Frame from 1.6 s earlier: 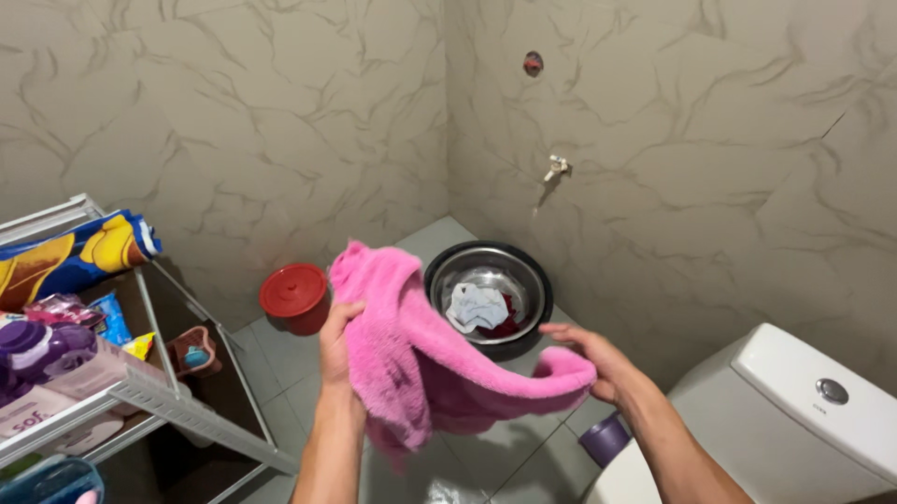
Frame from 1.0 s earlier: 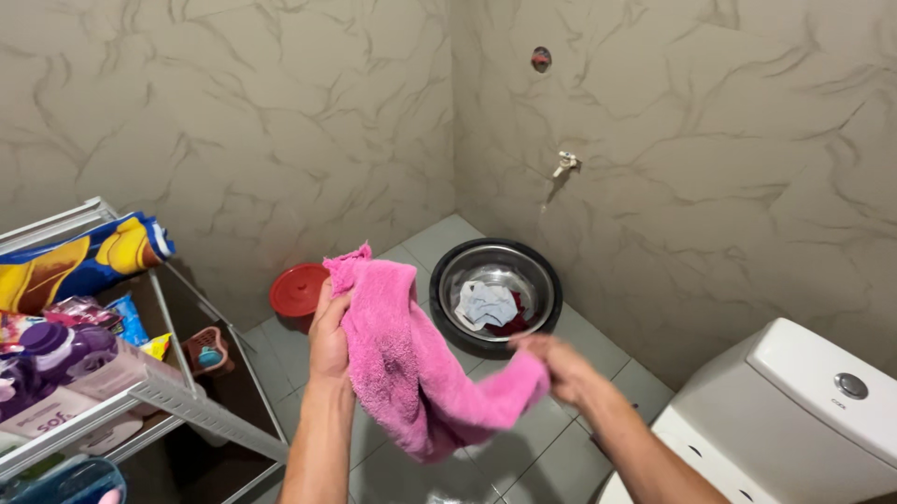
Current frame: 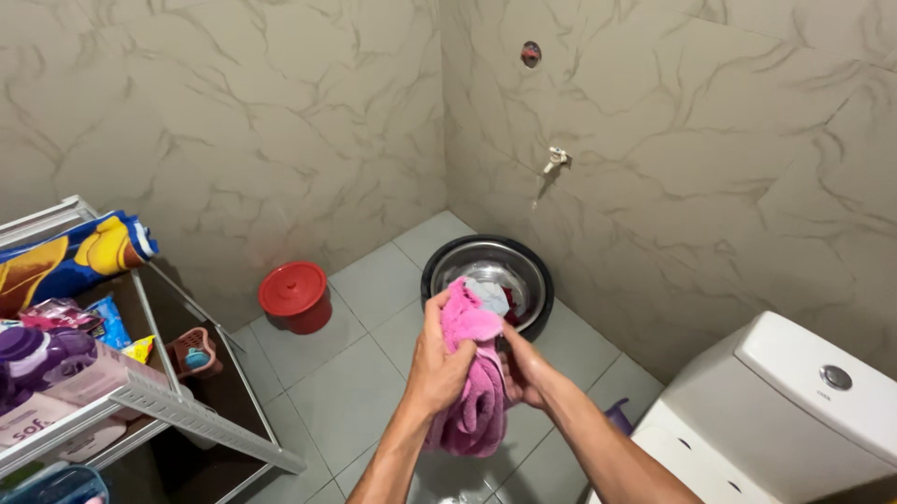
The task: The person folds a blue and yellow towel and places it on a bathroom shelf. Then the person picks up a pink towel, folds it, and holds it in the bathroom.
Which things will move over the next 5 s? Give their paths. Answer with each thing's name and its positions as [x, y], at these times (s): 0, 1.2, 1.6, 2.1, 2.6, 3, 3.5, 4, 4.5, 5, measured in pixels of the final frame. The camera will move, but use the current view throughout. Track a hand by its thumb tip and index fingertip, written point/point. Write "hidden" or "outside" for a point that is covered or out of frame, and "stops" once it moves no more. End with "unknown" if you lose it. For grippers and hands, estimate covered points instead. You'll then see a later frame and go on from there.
pink towel: [474, 375] [451, 342] [461, 372] [457, 353] [451, 340] [443, 353] [443, 352] [437, 368] [476, 362] [467, 376]
left hand: [468, 340]/[456, 292] [319, 311]/[303, 312] [309, 327]/[315, 321] [287, 337]/[286, 335] [240, 332]/[232, 327] [249, 321]/[243, 308] [210, 340]/[201, 336] [231, 337]/[231, 327] [427, 289]/[426, 271] [386, 285]/[398, 273]
right hand: [494, 330]/[479, 338] [554, 225]/[547, 222] [590, 226]/[582, 221] [607, 225]/[597, 225] [630, 220]/[630, 223] [616, 231]/[615, 235] [630, 238]/[630, 241] [611, 237]/[608, 239] [478, 255]/[479, 257] [525, 247]/[521, 250]

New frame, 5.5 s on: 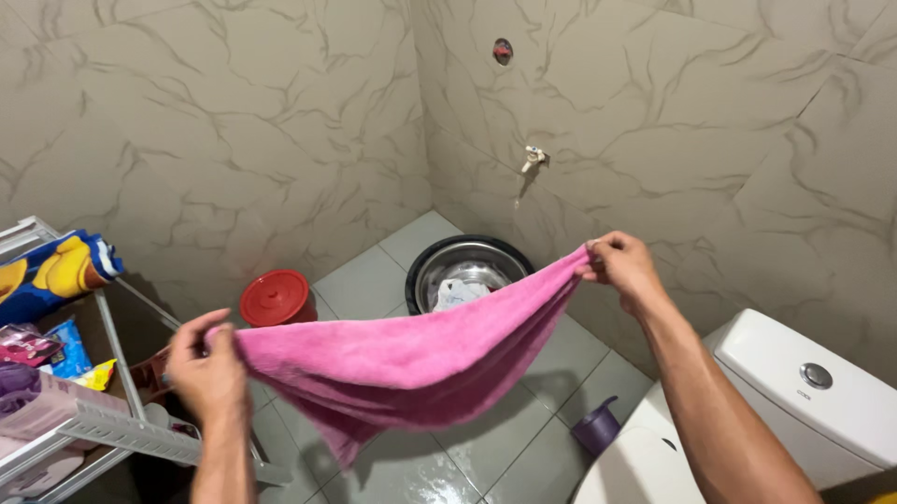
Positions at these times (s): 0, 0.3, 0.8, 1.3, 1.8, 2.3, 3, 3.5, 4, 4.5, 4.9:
pink towel: [418, 361] [405, 360] [410, 372] [407, 379] [408, 365] [407, 365] [409, 371] [422, 367] [442, 358] [439, 368] [403, 338]
left hand: [226, 329]/[222, 317] [174, 347]/[169, 338] [188, 357]/[175, 344] [174, 369]/[176, 353] [184, 378]/[183, 366] [207, 361]/[210, 357] [201, 357]/[188, 343] [352, 280]/[359, 266] [415, 265]/[410, 265] [389, 261]/[388, 270] [340, 253]/[343, 260]
right hand: [592, 241]/[588, 247] [612, 239]/[615, 247] [601, 249]/[599, 250] [602, 254]/[600, 247] [617, 264]/[614, 256] [588, 257]/[585, 252] [572, 247]/[594, 227] [468, 251]/[477, 242] [425, 270]/[436, 242] [426, 302]/[430, 264] [455, 373]/[446, 347]

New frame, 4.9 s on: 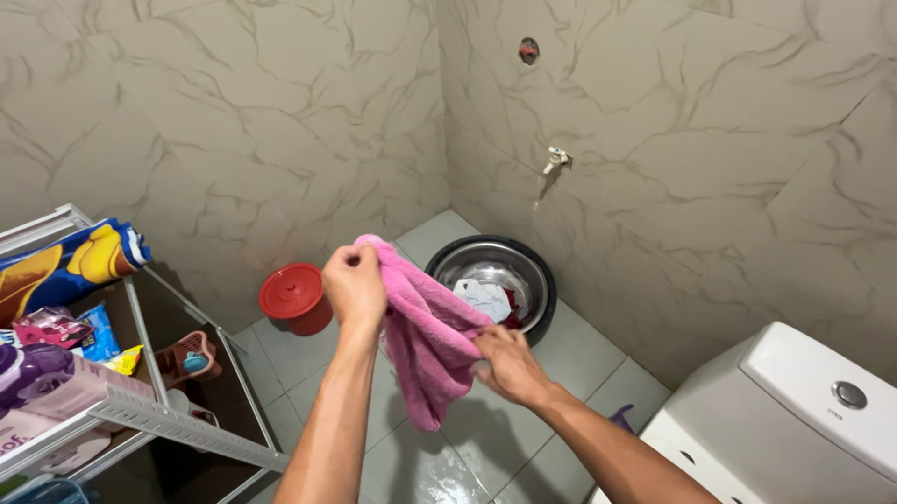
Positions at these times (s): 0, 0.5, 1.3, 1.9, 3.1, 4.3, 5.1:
pink towel: [425, 333] [420, 329] [440, 334] [475, 355] [468, 369] [439, 365] [426, 322]
left hand: [366, 246]/[368, 253] [304, 276]/[309, 286] [306, 285]/[311, 292] [478, 373]/[440, 348] [451, 380]/[444, 366] [411, 294]/[421, 280] [350, 297]/[352, 283]
right hand: [475, 370]/[467, 344] [511, 296]/[510, 291] [506, 298]/[495, 274] [448, 251]/[452, 225] [505, 240]/[510, 216] [473, 353]/[466, 326] [533, 276]/[525, 264]

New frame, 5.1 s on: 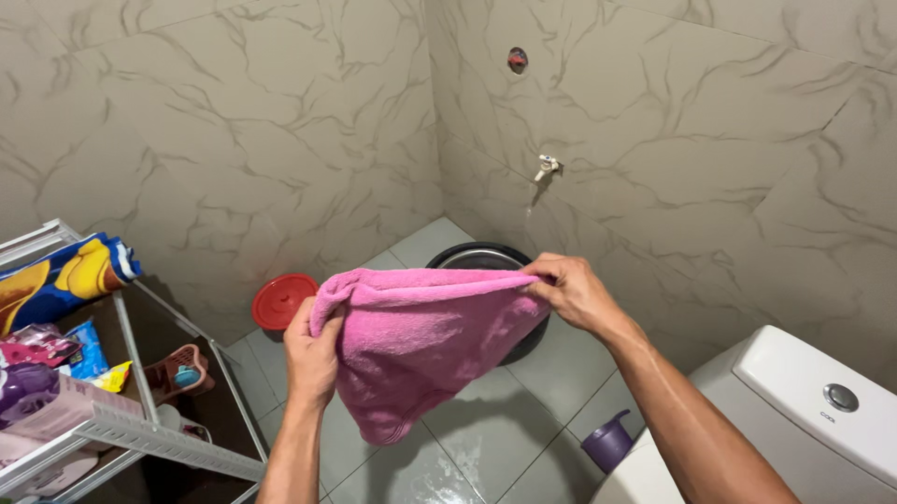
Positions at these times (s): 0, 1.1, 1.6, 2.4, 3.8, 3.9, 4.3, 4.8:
pink towel: [418, 336] [429, 349] [408, 328] [459, 394] [437, 368] [444, 382] [450, 369] [472, 358]
left hand: [341, 313]/[342, 299] [347, 292]/[344, 286] [345, 285]/[333, 285] [460, 352]/[452, 308] [330, 271]/[346, 272] [335, 300]/[355, 295] [378, 388]/[435, 385] [401, 381]/[432, 405]
right hand: [523, 288]/[515, 276] [529, 266]/[533, 261] [529, 270]/[535, 266] [469, 310]/[456, 302] [476, 310]/[455, 297] [475, 297]/[455, 284] [482, 273]/[467, 262] [504, 264]/[493, 254]

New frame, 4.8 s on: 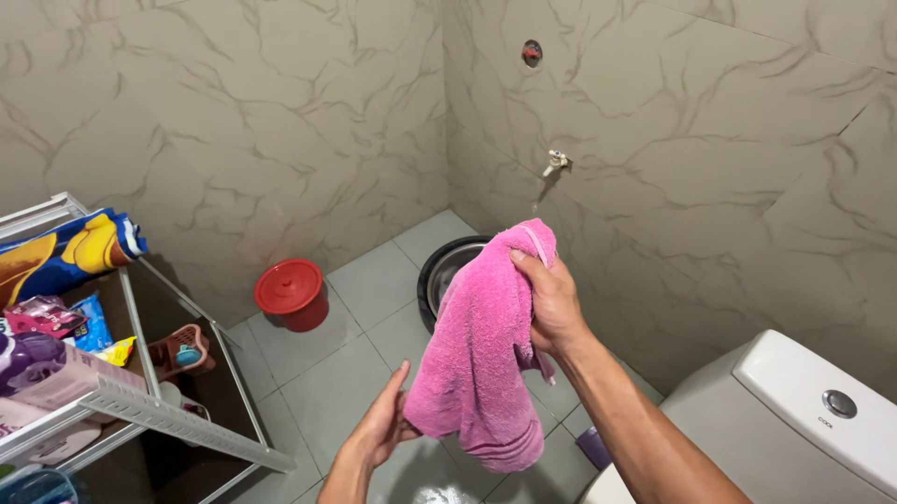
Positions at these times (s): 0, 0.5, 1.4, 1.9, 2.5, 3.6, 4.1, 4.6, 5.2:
pink towel: [479, 347] [463, 362] [427, 352] [421, 364] [424, 356] [424, 347] [424, 346] [421, 352] [423, 362]
left hand: [406, 366]/[435, 393] [360, 344]/[370, 335] [333, 326]/[316, 292] [326, 329]/[312, 298] [344, 341]/[332, 301] [329, 328]/[320, 321] [350, 327]/[339, 309] [337, 315]/[331, 317] [377, 318]/[369, 323]
right hand: [518, 254]/[507, 244] [534, 270]/[522, 268] [544, 287]/[527, 291] [528, 288]/[513, 293] [511, 334]/[504, 281] [517, 300]/[511, 284] [503, 288]/[508, 276] [500, 297]/[508, 284] [438, 327]/[449, 292]

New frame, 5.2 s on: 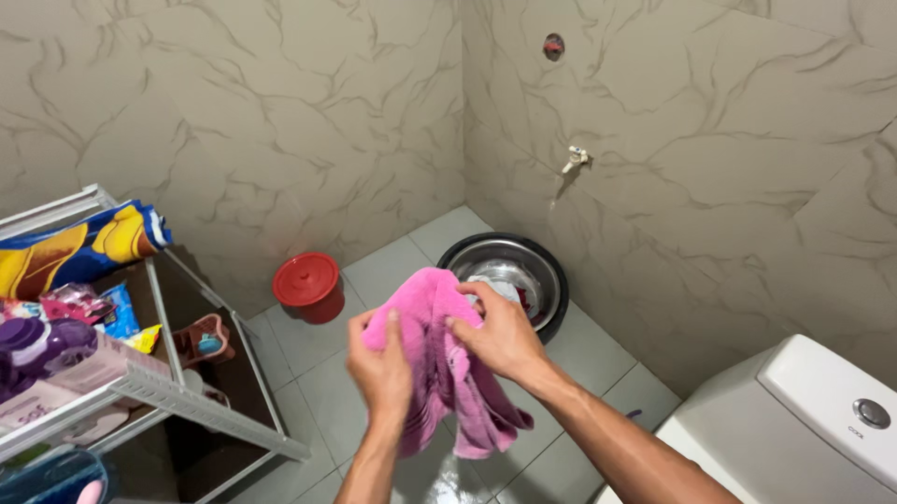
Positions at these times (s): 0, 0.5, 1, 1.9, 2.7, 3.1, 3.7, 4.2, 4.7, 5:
pink towel: [435, 357] [446, 360] [447, 327] [444, 337] [445, 317] [448, 316] [451, 350] [455, 338] [473, 339] [465, 338]
left hand: [390, 312]/[381, 317] [427, 308]/[418, 290] [419, 284]/[415, 268] [427, 301]/[408, 289] [423, 298]/[406, 290] [421, 295]/[402, 286] [425, 297]/[409, 289] [436, 295]/[424, 273] [461, 335]/[397, 285] [414, 287]/[416, 274]
right hand: [450, 322]/[461, 288] [437, 312]/[445, 273] [465, 305]/[459, 259] [444, 327]/[453, 317] [457, 354]/[450, 339] [446, 366]/[441, 358] [462, 323]/[446, 305] [487, 321]/[514, 252] [484, 296]/[497, 258] [489, 293]/[496, 259]

